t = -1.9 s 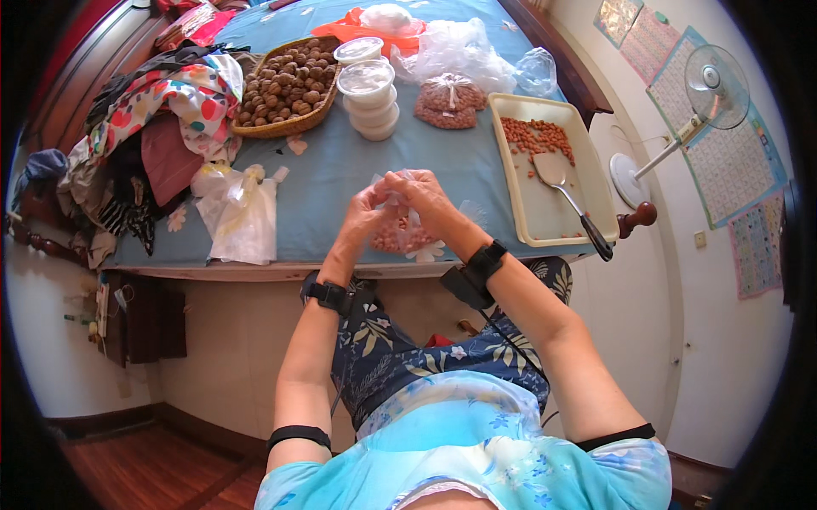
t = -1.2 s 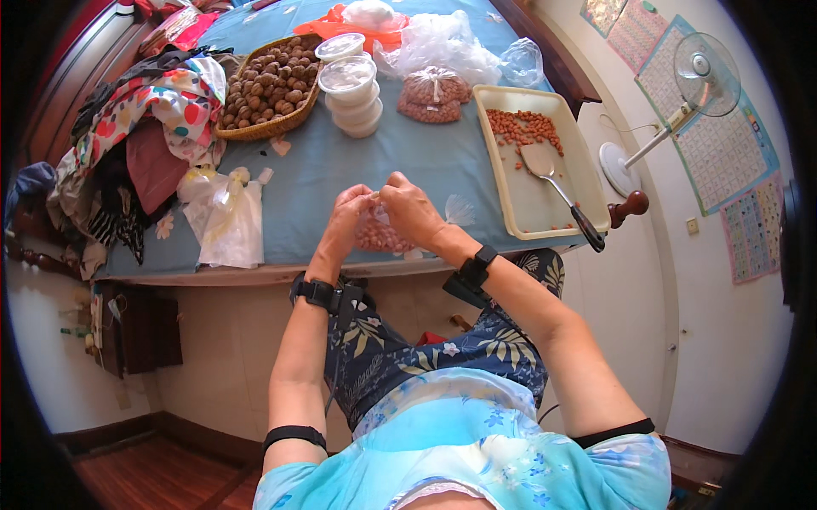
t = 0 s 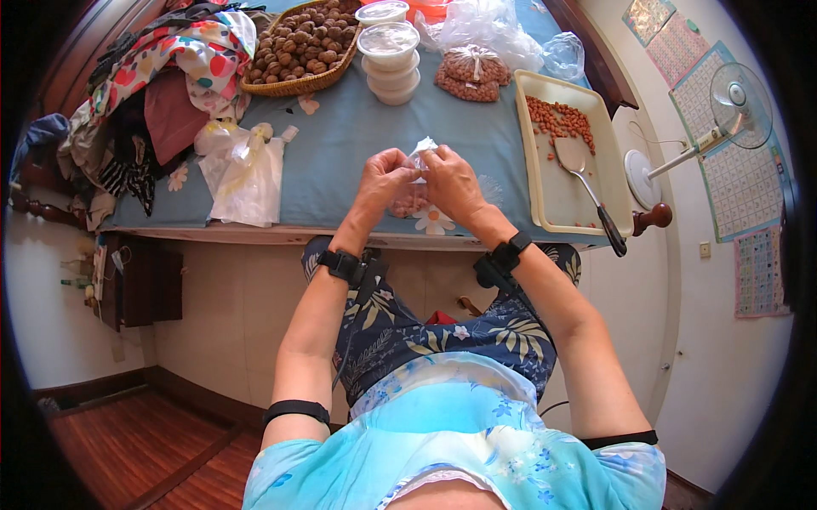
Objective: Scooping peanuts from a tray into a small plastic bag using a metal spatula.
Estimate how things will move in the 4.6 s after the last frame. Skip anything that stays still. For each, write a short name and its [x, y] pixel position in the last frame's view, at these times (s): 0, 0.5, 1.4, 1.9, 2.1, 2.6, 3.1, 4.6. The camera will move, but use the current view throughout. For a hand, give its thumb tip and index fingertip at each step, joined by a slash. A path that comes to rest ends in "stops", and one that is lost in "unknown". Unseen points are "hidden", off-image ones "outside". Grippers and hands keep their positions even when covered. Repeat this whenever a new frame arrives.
small clear plastic bag of peanuts: [411, 195] [408, 191] [415, 194] [418, 189] [418, 186] [431, 187] [468, 150] [471, 152]
left hand: [416, 170]/[413, 171] [405, 155]/[407, 161] [399, 194]/[390, 186] [382, 190]/[378, 186] [377, 184]/[374, 179] [388, 142]/[388, 144] [443, 132]/[438, 131] [450, 172]/[441, 142]
right hand: [428, 170]/[422, 158] [408, 166]/[416, 146] [427, 172]/[434, 137] [457, 161]/[453, 155] [446, 153]/[445, 151] [456, 139]/[463, 145] [497, 114]/[503, 121] [601, 224]/[597, 214]

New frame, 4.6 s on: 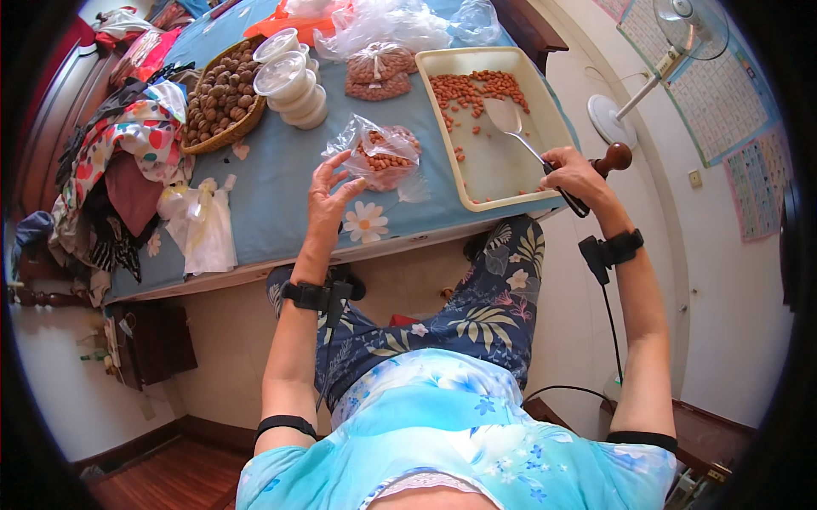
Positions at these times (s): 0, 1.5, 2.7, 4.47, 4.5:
small clear plastic bag of peanuts: [382, 153] [382, 153] [377, 155] [347, 196] [347, 196]
metal spatula with black handle: [530, 148] [502, 195] [482, 196] hidden hidden
cream rectangular plastic tray: [493, 126] [494, 155] [493, 172] stops
left hand: [362, 180]/[348, 154] [474, 243]/[474, 235] [352, 146]/[345, 150] [294, 186]/[293, 191] [295, 187]/[294, 191]
right hand: [548, 185]/[543, 175] [525, 216]/[517, 204] [498, 217]/[507, 196] [369, 167]/[366, 147] [370, 169]/[369, 152]

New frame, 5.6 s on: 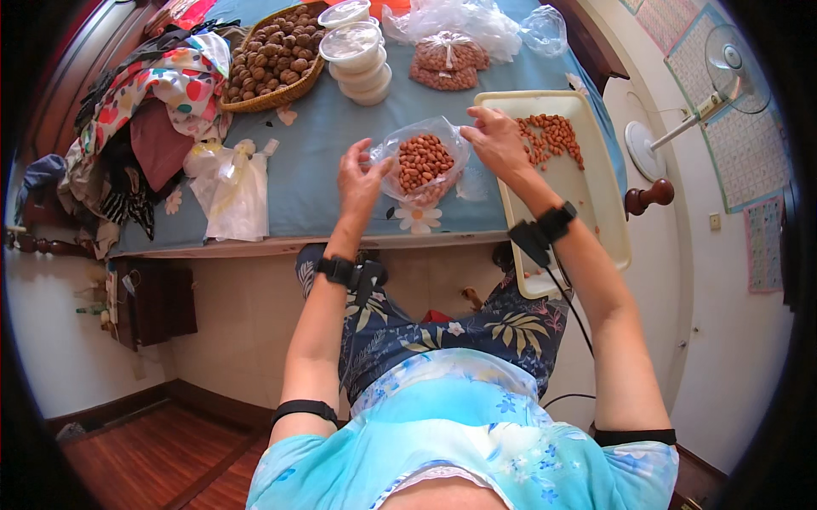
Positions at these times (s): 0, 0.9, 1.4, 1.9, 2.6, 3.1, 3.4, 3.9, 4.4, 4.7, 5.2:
metal spatula with black handle: hidden [545, 217] [522, 226] [454, 209] [603, 256] [580, 201] [557, 183] [572, 203] [542, 214] [469, 216] [473, 205]
left hand: [383, 159]/[369, 146] [419, 211]/[401, 182] [412, 216]/[402, 184] [394, 200]/[390, 175] [392, 204]/[389, 179] [391, 203]/[389, 179] [392, 204]/[390, 180] [399, 197]/[394, 174] [389, 188]/[387, 163] [385, 187]/[382, 161] [389, 184]/[386, 157]
right hand: [466, 129]/[474, 117] [559, 231]/[558, 238] [565, 234]/[558, 240] [483, 237]/[490, 234] [624, 259]/[616, 263] [589, 207]/[587, 220] [558, 201]/[558, 205] [576, 225]/[574, 225] [575, 239]/[567, 231] [501, 241]/[501, 237] [504, 239]/[514, 233]

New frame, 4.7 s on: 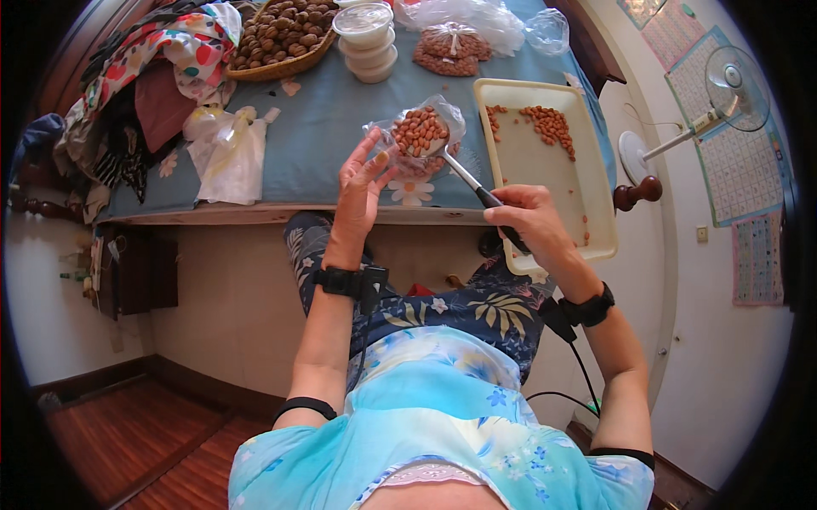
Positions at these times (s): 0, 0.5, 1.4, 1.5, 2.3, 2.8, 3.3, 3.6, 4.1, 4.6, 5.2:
metal spatula with black handle: [461, 170] [465, 163] [555, 190] [552, 185] [490, 164] stops
left hand: [380, 154]/[379, 132] [384, 150]/[383, 128] [382, 149]/[388, 133] [381, 149]/[387, 134] [380, 152]/[378, 153] [386, 156]/[381, 158] [394, 162]/[388, 163] [388, 156]/[386, 157] [377, 141]/[376, 141] [376, 141]/[371, 144] [378, 157]/[376, 157]
right hand: [490, 212]/[490, 210] [492, 213]/[502, 208] [566, 219]/[562, 224] [561, 214]/[557, 219] [521, 194]/[529, 201] [444, 89]/[447, 91] [447, 87]/[444, 86] [432, 86]/[430, 86] [437, 129]/[451, 111] [431, 120]/[441, 116] [440, 115]/[448, 120]

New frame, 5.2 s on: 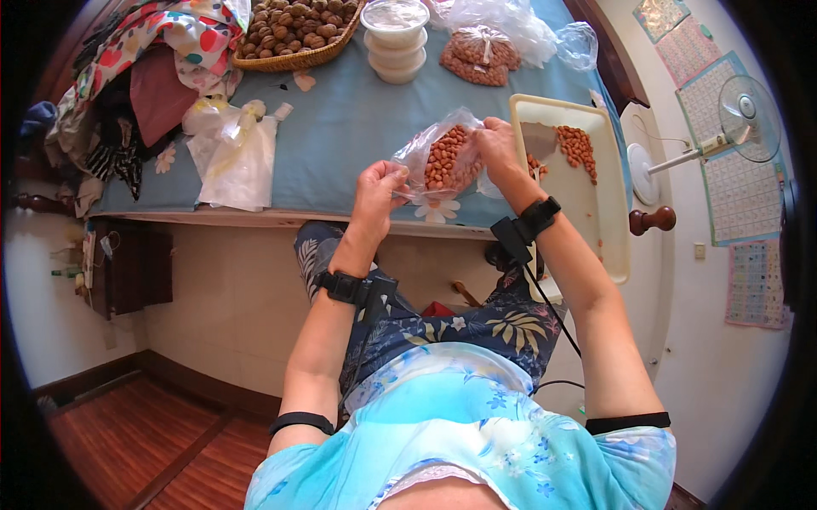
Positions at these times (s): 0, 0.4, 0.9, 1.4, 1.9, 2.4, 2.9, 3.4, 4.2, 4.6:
small clear plastic bag of peanuts: [444, 157] [452, 142] [462, 151] [467, 152] stops
metal spatula with black handle: [537, 175] [537, 175] [537, 175] [534, 189] [572, 189] [614, 290] [589, 262] [570, 203] [570, 196] [596, 210]
left hand: [403, 168]/[400, 168] [399, 128]/[410, 127] [406, 147]/[419, 132] [410, 148]/[419, 133] [412, 149]/[421, 134] [415, 150]/[422, 134] [417, 149]/[424, 134] [414, 152]/[423, 138] [420, 154]/[427, 136] [425, 150]/[430, 134]
right hand: [467, 125]/[473, 130] [502, 97]/[504, 105] [542, 230]/[552, 229] [523, 242]/[533, 238] [572, 235]/[577, 225] [629, 316]/[621, 307] [599, 286]/[591, 284] [569, 223]/[573, 234] [565, 226]/[562, 224] [603, 248]/[596, 243]

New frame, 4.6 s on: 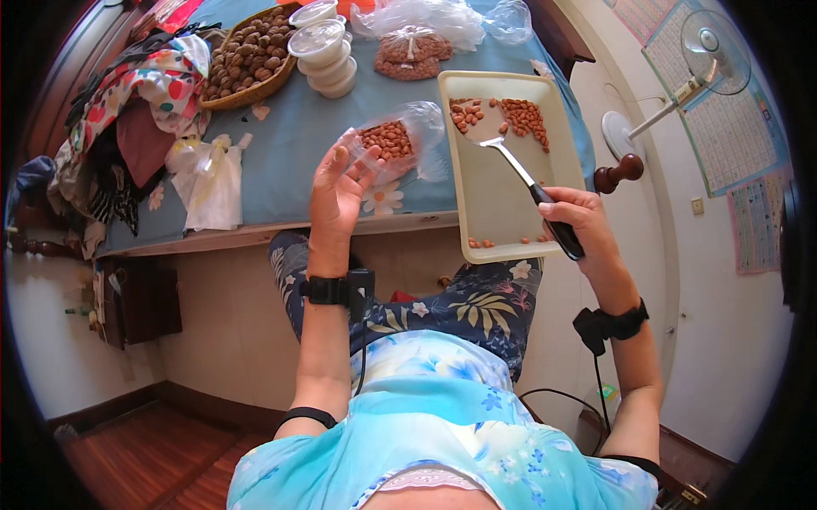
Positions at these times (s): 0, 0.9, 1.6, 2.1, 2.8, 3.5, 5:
metal spatula with black handle: [514, 163] [505, 158] [568, 202] [541, 154] [540, 172] [533, 178] [585, 196]
right hand: [544, 205]/[537, 202] [540, 212]/[535, 201] [589, 224]/[589, 236] [547, 174]/[549, 183] [549, 201]/[546, 203] [562, 228]/[553, 215] [622, 234]/[619, 218]

